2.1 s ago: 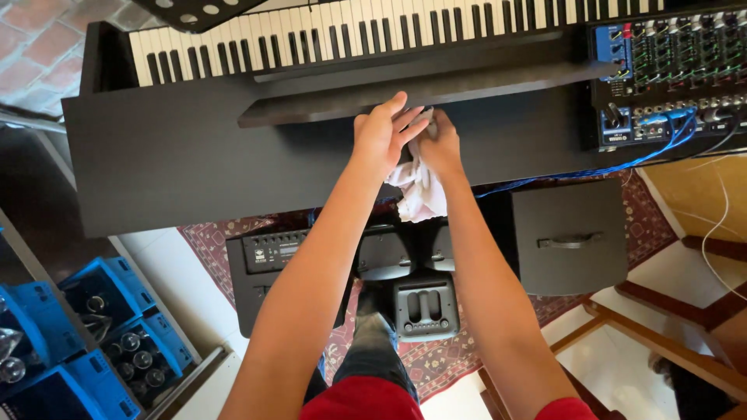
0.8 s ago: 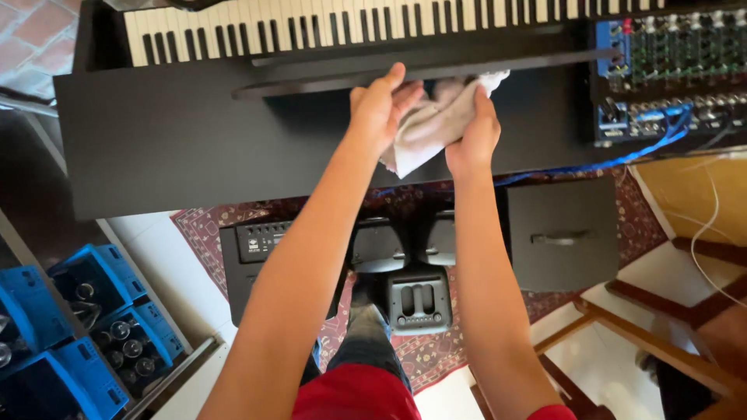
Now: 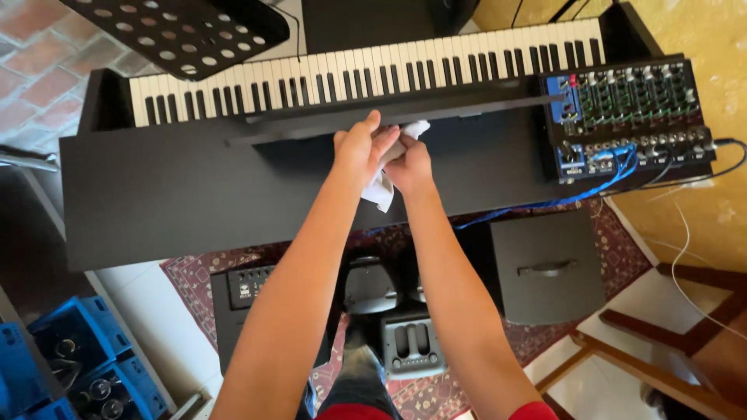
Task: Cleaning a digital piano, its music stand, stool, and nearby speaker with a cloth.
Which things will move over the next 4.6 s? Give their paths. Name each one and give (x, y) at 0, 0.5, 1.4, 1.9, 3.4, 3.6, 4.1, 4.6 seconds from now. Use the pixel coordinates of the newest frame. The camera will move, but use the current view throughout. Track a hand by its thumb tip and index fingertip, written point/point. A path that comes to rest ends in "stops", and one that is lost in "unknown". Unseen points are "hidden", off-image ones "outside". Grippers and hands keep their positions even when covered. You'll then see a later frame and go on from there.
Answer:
pale pink cloth: (385, 175) (390, 205) (411, 212) (347, 235) outside outside outside outside
long black hinged music rest panel: (397, 119) (394, 148) (390, 161) (362, 165) stops
left hand: (376, 113)/(374, 122) (378, 175)/(381, 169) (365, 195)/(375, 204) (319, 219)/(342, 220) outside outside outside outside
right hand: (402, 134)/(390, 125) (413, 156)/(399, 150) (420, 198)/(421, 182) (353, 230)/(350, 211) outside outside outside outside

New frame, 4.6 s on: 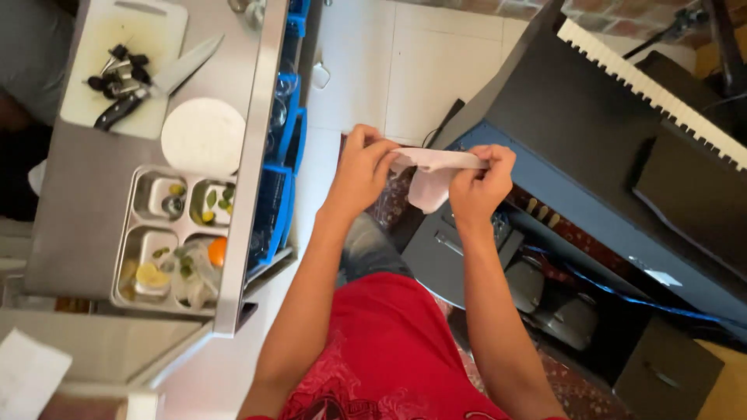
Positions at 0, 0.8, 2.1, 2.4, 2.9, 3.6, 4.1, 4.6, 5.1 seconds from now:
pale pink cloth: (434, 173) outside outside outside outside outside outside outside outside
left hand: (391, 154)/(392, 145) outside outside outside outside outside outside outside outside
right hand: (481, 162)/(484, 154) outside outside outside outside outside outside outside outside

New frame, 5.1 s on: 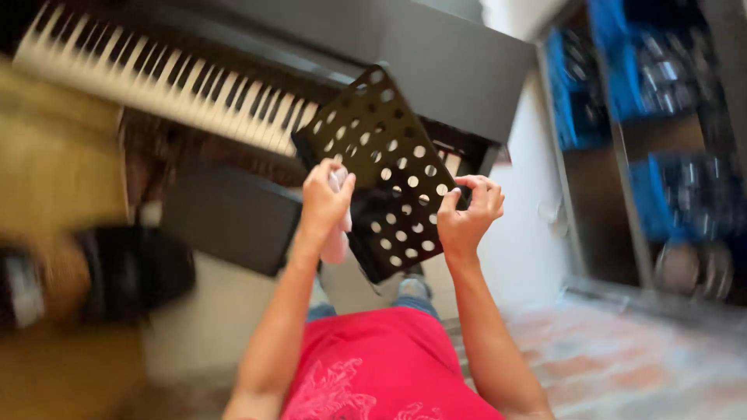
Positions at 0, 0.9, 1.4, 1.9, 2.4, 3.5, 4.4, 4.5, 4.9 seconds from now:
pale pink cloth: (336, 228) (298, 186) (298, 188) (325, 243) (387, 275) (538, 235) (616, 239) (625, 240) (643, 242)
black perforated music stand: (379, 175) (379, 176) (388, 188) (427, 254) (491, 313) (645, 300) (702, 282) (709, 283) (729, 285)
left hand: (352, 176)/(340, 168) (338, 141)/(311, 100) (330, 144)/(311, 122) (367, 204)/(355, 182) (439, 248)/(427, 221) (603, 223)/(588, 193) (671, 223)/(654, 200) (680, 224)/(663, 199) (697, 223)/(682, 202)
right hand: (456, 193)/(459, 182) (417, 231)/(439, 249) (426, 244)/(442, 259) (471, 317)/(489, 334) (522, 390)/(537, 409) (667, 391)/(680, 411) (731, 354)/(736, 364) (733, 354)/(738, 363) outside

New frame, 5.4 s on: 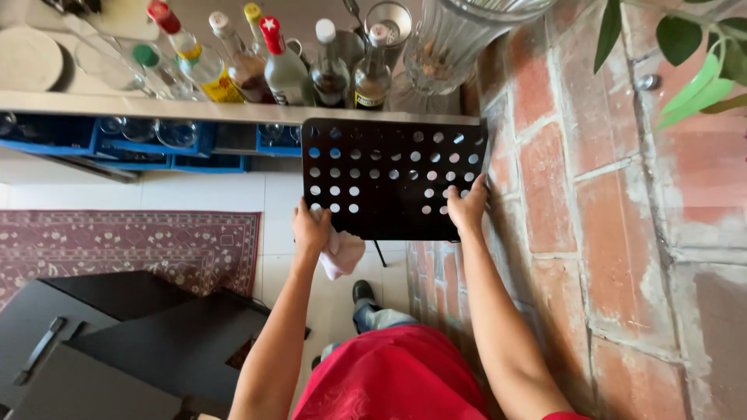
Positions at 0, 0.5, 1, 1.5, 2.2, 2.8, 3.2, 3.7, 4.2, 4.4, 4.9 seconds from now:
pale pink cloth: (342, 252) (342, 251) (306, 283) outside outside outside outside outside outside outside outside
black perforated music stand: (392, 178) (392, 178) (388, 195) stops
left hand: (329, 214)/(307, 200) (325, 213)/(302, 197) (281, 253)/(270, 248) outside outside outside outside outside outside outside outside
right hand: (451, 188)/(482, 171) (445, 196)/(472, 178) (397, 217)/(401, 199) (243, 396)/(244, 382) outside outside outside outside outside outside outside

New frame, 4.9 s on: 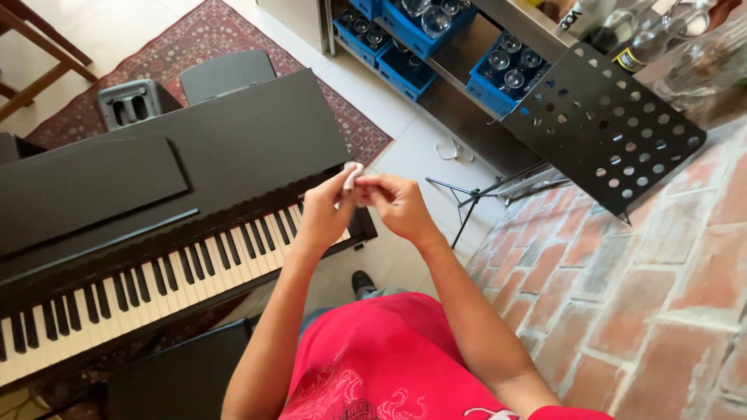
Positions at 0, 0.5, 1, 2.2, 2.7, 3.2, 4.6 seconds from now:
pale pink cloth: (353, 184) (303, 232) (237, 294) (281, 263) (293, 193) (263, 149) (243, 159)
left hand: (360, 198)/(356, 165) (272, 206)/(268, 196) (156, 321)/(155, 302) (197, 273)/(198, 266) (227, 211)/(228, 208) (174, 125)/(164, 120) (241, 303)/(226, 299)
right hand: (369, 188)/(361, 182) (301, 219)/(296, 192) (212, 290)/(207, 278) (277, 255)/(289, 243) (328, 159)/(328, 150) (282, 101)/(285, 82) (321, 221)/(309, 206)

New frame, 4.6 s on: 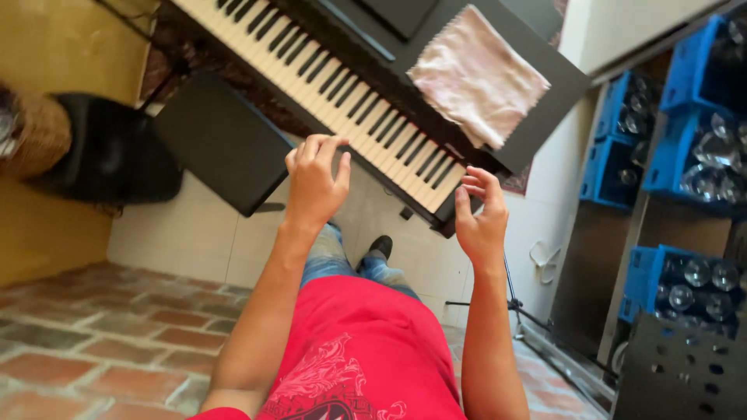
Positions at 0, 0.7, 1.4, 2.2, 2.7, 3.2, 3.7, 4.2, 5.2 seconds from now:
black padded stool: (224, 141) (224, 141) (224, 141) (224, 141) (224, 141) (224, 141) (224, 141) (219, 138) (168, 240)
left hand: (346, 156)/(344, 140) (43, 169)/(24, 152) outside outside (4, 260)/outside (117, 220)/(110, 219) (192, 193)/(189, 192) (205, 162)/(219, 170) (171, 268)/(152, 276)
right hand: (460, 189)/(471, 169) (160, 153)/(152, 131) outside outside (98, 150)/(76, 137) (159, 146)/(145, 122) (227, 136)/(230, 109) (233, 132)/(250, 93) (182, 216)/(192, 202)

